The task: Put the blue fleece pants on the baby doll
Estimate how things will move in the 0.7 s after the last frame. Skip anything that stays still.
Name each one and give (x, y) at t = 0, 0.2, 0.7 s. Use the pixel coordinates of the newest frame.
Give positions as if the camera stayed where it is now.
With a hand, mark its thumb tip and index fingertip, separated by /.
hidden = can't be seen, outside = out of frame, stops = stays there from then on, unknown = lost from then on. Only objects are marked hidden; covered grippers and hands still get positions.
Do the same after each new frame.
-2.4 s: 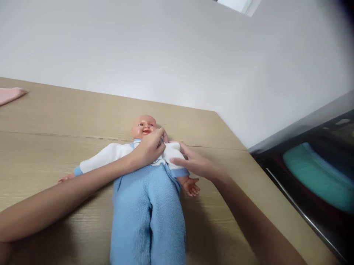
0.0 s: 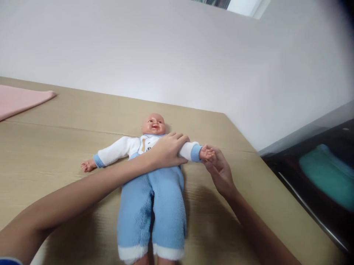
baby doll in white top and blue fleece pants: (153, 172) (149, 171) (144, 161)
left hand: (186, 157)/(189, 147) (178, 145)/(180, 136) (146, 120)/(144, 120)
right hand: (204, 159)/(203, 148) (199, 158)/(191, 152) (178, 171)/(173, 168)

